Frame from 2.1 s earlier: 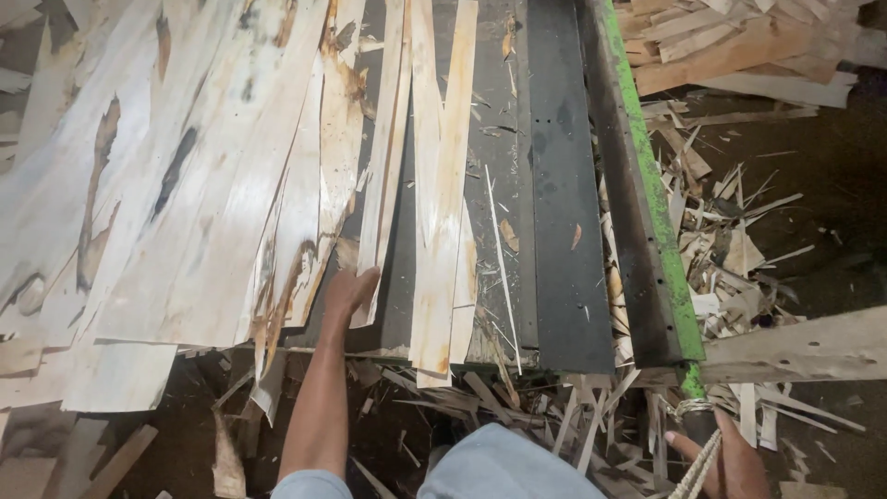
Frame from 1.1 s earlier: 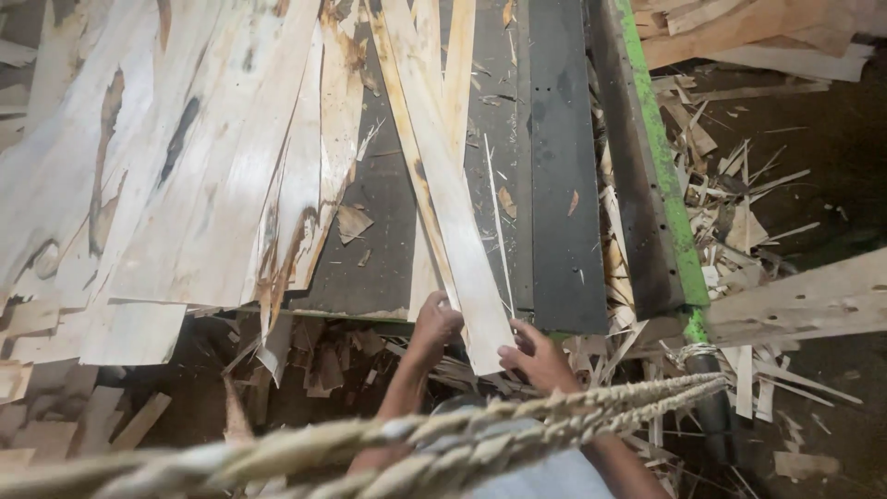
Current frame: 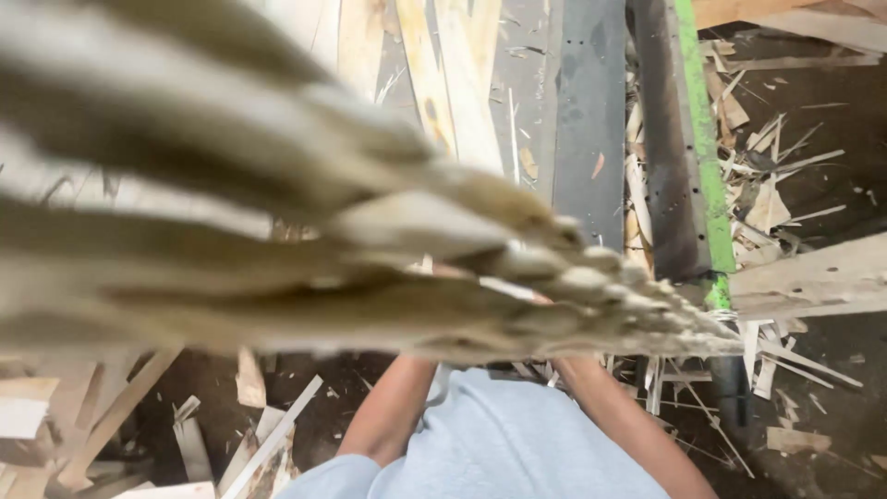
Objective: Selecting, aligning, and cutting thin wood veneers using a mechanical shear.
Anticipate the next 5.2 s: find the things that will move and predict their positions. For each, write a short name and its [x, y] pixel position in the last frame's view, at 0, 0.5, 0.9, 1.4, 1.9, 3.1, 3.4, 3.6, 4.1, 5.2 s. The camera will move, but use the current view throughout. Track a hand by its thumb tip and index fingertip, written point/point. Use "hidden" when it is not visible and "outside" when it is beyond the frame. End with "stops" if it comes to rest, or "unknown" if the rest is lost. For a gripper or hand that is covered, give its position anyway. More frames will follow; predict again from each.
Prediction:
green shear blade lever: [693, 132] [693, 132] [693, 132] [693, 132] [693, 132] [672, 125] [690, 95] [651, 141] [654, 115] [640, 136]
veneer strip with dark knots: [427, 90] [401, 90] [397, 102] [456, 204] [406, 228] [363, 175] [371, 180] [374, 182] [330, 179] [398, 179]
pale straight veneer strip: [468, 111] [418, 136] [430, 82] [471, 118] [471, 118] [471, 118] [471, 118] [471, 118] [471, 118] [443, 157]
left hand: [453, 289]/[455, 282] [435, 251]/[442, 248] [385, 287]/[381, 262] [338, 370]/[343, 360] [322, 315]/[330, 302] [338, 171]/[328, 167] [346, 176]/[338, 172] [354, 177]/[347, 169] [317, 179]/[317, 168] [364, 306]/[367, 304]
right hand: [545, 308]/[518, 297] [476, 341]/[456, 334] [463, 275]/[478, 255] [408, 268]/[405, 266] [398, 297]/[388, 284] [651, 375]/[684, 338] [684, 366]/[724, 328] [632, 367]/[652, 348] [650, 369]/[674, 356] [465, 310]/[473, 294]

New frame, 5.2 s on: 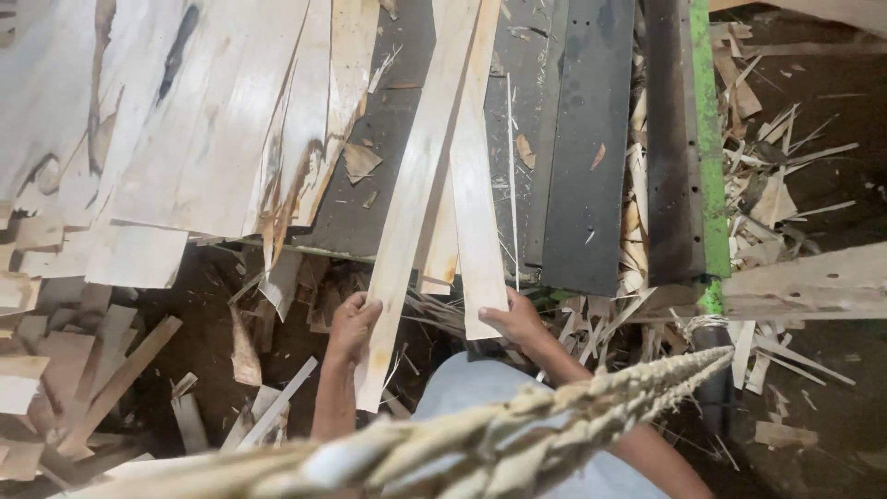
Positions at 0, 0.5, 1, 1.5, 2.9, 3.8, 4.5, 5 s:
green shear blade lever: [696, 125] [696, 125] [696, 125] [696, 125] [696, 125] [696, 125] [707, 147] [698, 145]
veneer strip with dark knots: [419, 173] [384, 154] [337, 114] [348, 93] [412, 168] stops
pale straight veneer strip: [471, 159] [411, 148] [399, 127] [416, 105] [578, 212] [579, 163] [613, 143] [607, 131]
left hand: [380, 302]/[382, 299] [413, 256]/[417, 255] [373, 265]/[389, 257] [371, 260]/[377, 259] [527, 312]/[529, 310] [522, 302]/[529, 296] [570, 278]/[561, 240] [571, 265]/[559, 230]
right hand: [482, 310]/[490, 293] [438, 329]/[433, 312] [439, 278]/[437, 282] [470, 306]/[468, 292] [561, 274]/[556, 276] [549, 276]/[550, 266] [686, 342]/[657, 322] [640, 379]/[683, 329]

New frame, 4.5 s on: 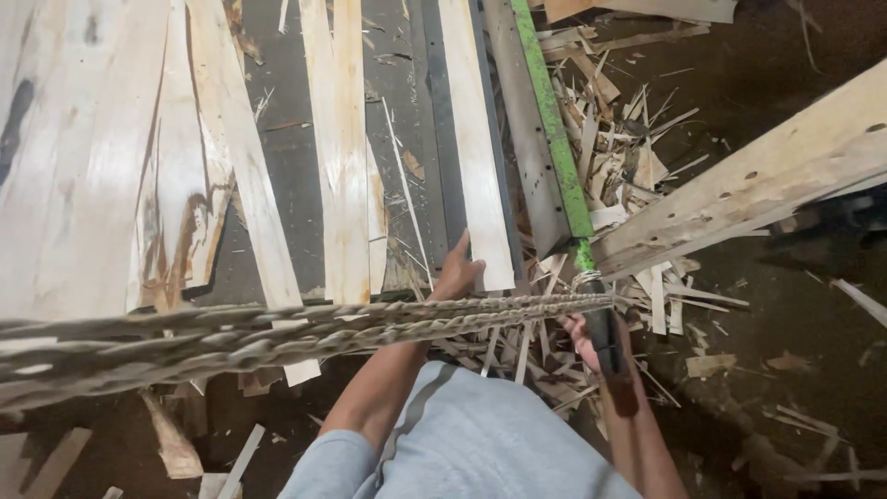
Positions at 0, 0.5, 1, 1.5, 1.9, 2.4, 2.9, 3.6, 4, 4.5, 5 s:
green shear blade lever: [541, 111] [519, 107] [528, 104] [520, 115] [519, 120] [509, 125] [524, 121] [499, 102] stops
veneer strip with dark knots: [247, 159] [247, 159] [247, 159] [247, 159] [247, 159] [247, 159] [247, 159] [247, 159] [247, 159] [56, 274] [58, 240]
pale straight veneer strip: [473, 125] [467, 119] [476, 114] [479, 129] [480, 134] [464, 141] [445, 154] [404, 141] [383, 143] [264, 201] [250, 192]
yellowish veneer strip: [349, 132] [349, 132] [349, 132] [349, 132] [349, 132] [349, 132] [349, 132] [349, 132] [349, 132] [349, 132] [226, 175]
left hand: [482, 262]/[467, 229] [480, 250]/[463, 220] [486, 238]/[471, 205] [487, 233]/[475, 204] [493, 237]/[477, 208] [483, 254]/[465, 226] [457, 296]/[463, 292] [415, 299]/[420, 294] [391, 292]/[389, 280] [302, 335]/[289, 334] [292, 351]/[282, 343]
right hand: [589, 291]/[564, 281] [554, 332]/[580, 278] [563, 330]/[588, 278] [570, 326]/[591, 277] [568, 324]/[589, 281] [558, 331]/[573, 284] [555, 319]/[577, 280] [440, 323]/[438, 301] [463, 377]/[461, 376] [368, 306]/[384, 270] [342, 287]/[372, 255]

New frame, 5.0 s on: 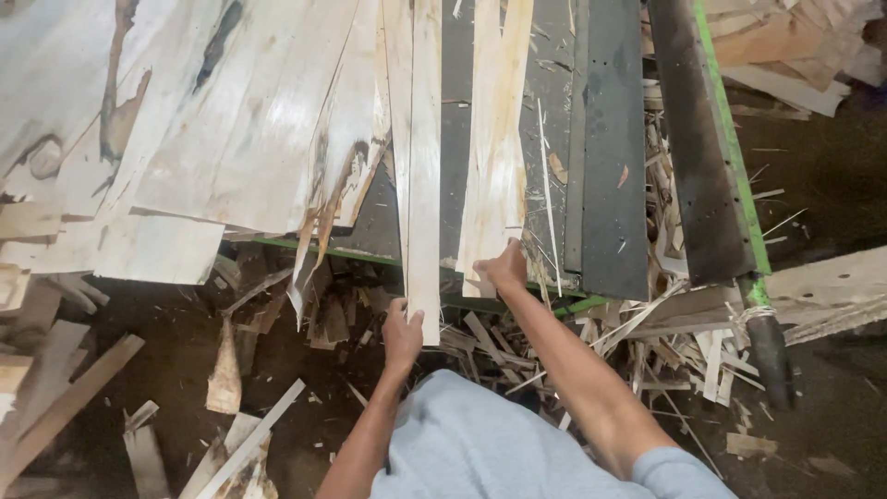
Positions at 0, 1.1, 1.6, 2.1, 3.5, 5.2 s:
veneer strip with dark knots: [401, 139] [407, 149] [406, 144] [408, 146] [457, 155] hidden
pale straight veneer strip: [425, 152] [421, 162] [420, 157] [421, 154] [469, 164] hidden
yellowish veneer strip: [504, 125] [432, 160] [432, 162] [435, 158] [475, 166] hidden
cream veneer strip: [484, 104] [485, 139] [495, 141] [504, 151] [484, 175] [216, 186]
left hand: [419, 311]/[408, 302] [448, 293]/[421, 279] [456, 315]/[420, 273] [438, 305]/[419, 285] [486, 239]/[512, 243] [268, 244]/[273, 239]
right hand: [475, 264]/[509, 242] [464, 281]/[495, 241] [487, 274]/[510, 247] [505, 283]/[496, 255] [528, 393]/[554, 338] [439, 328]/[438, 313]

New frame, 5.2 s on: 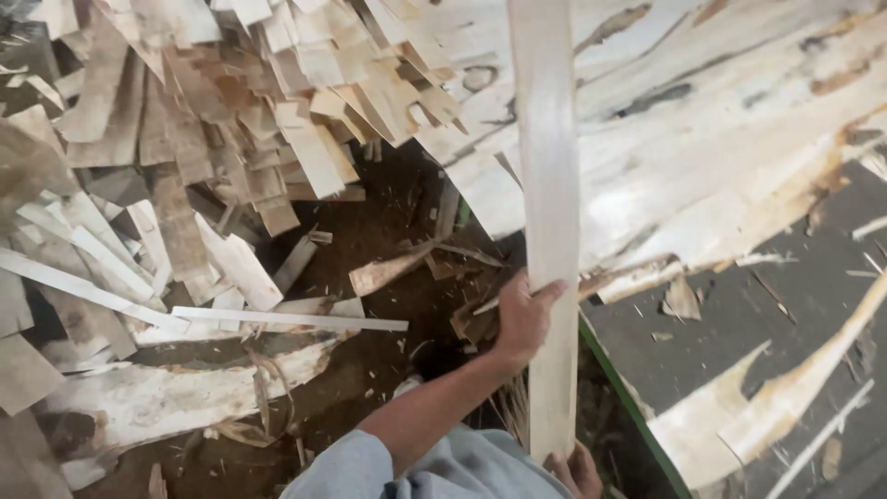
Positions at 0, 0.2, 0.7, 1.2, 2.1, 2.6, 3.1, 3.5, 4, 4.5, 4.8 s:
cream veneer strip: [549, 194] [451, 123] hidden hidden hidden hidden hidden hidden hidden hidden hidden
jagged forked veneer scrap: [755, 402] [755, 402] [755, 402] [755, 402] [767, 418] [711, 370] [739, 341] stops
wide dark-stained veneer sheet: [721, 132] [721, 132] [721, 132] [721, 132] [721, 132] [721, 132] [721, 132] [696, 165] [706, 159] [715, 202] [714, 198]
left hand: [564, 278]/[563, 274] [446, 108]/[442, 122] [447, 224]/[454, 219] [550, 308]/[551, 296] [559, 358]/[561, 351] [535, 269]/[528, 251] [525, 238]/[524, 237] [531, 244]/[513, 233] [546, 230]/[537, 236] [542, 328]/[537, 338] [504, 289]/[501, 298]
right hand: [553, 435]/[560, 422] [510, 310]/[517, 288] [447, 329]/[442, 305] [562, 385]/[583, 370] [666, 446]/[704, 465] [638, 429]/[663, 435] [575, 382]/[581, 374] [553, 365]/[556, 356] [585, 331]/[586, 324] [614, 362]/[612, 362] [597, 344]/[593, 345]

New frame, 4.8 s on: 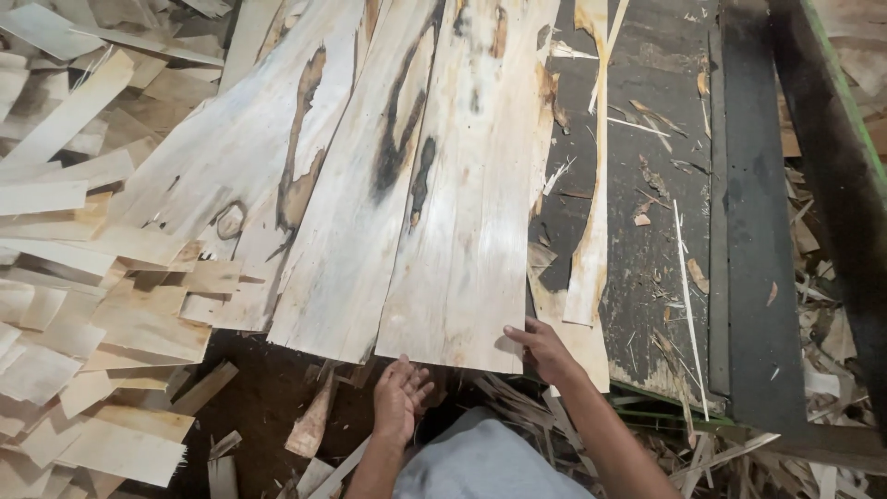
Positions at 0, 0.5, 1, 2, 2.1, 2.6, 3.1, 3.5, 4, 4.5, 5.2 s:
wide dark-stained veneer sheet: [474, 180] [483, 172] [495, 174] [383, 181] [385, 182] [384, 182] [418, 188] [430, 195] [438, 210] [536, 237] [694, 347]
left hand: [404, 360]/[409, 364] [397, 371]/[396, 319] [416, 351]/[408, 316] [378, 348]/[390, 335] [380, 346]/[391, 332] [389, 344]/[406, 336] [321, 407]/[381, 379] [338, 359]/[358, 369] [402, 366]/[392, 352] [454, 405]/[452, 391] [561, 465]/[552, 451]
right hand: [507, 327]/[505, 325] [526, 308]/[525, 293] [557, 323]/[557, 312] [458, 341]/[475, 309] [455, 344]/[465, 319] [445, 320]/[448, 285] [532, 337]/[535, 316] [542, 350]/[542, 336] [534, 344]/[531, 320] [635, 414]/[628, 385] outside

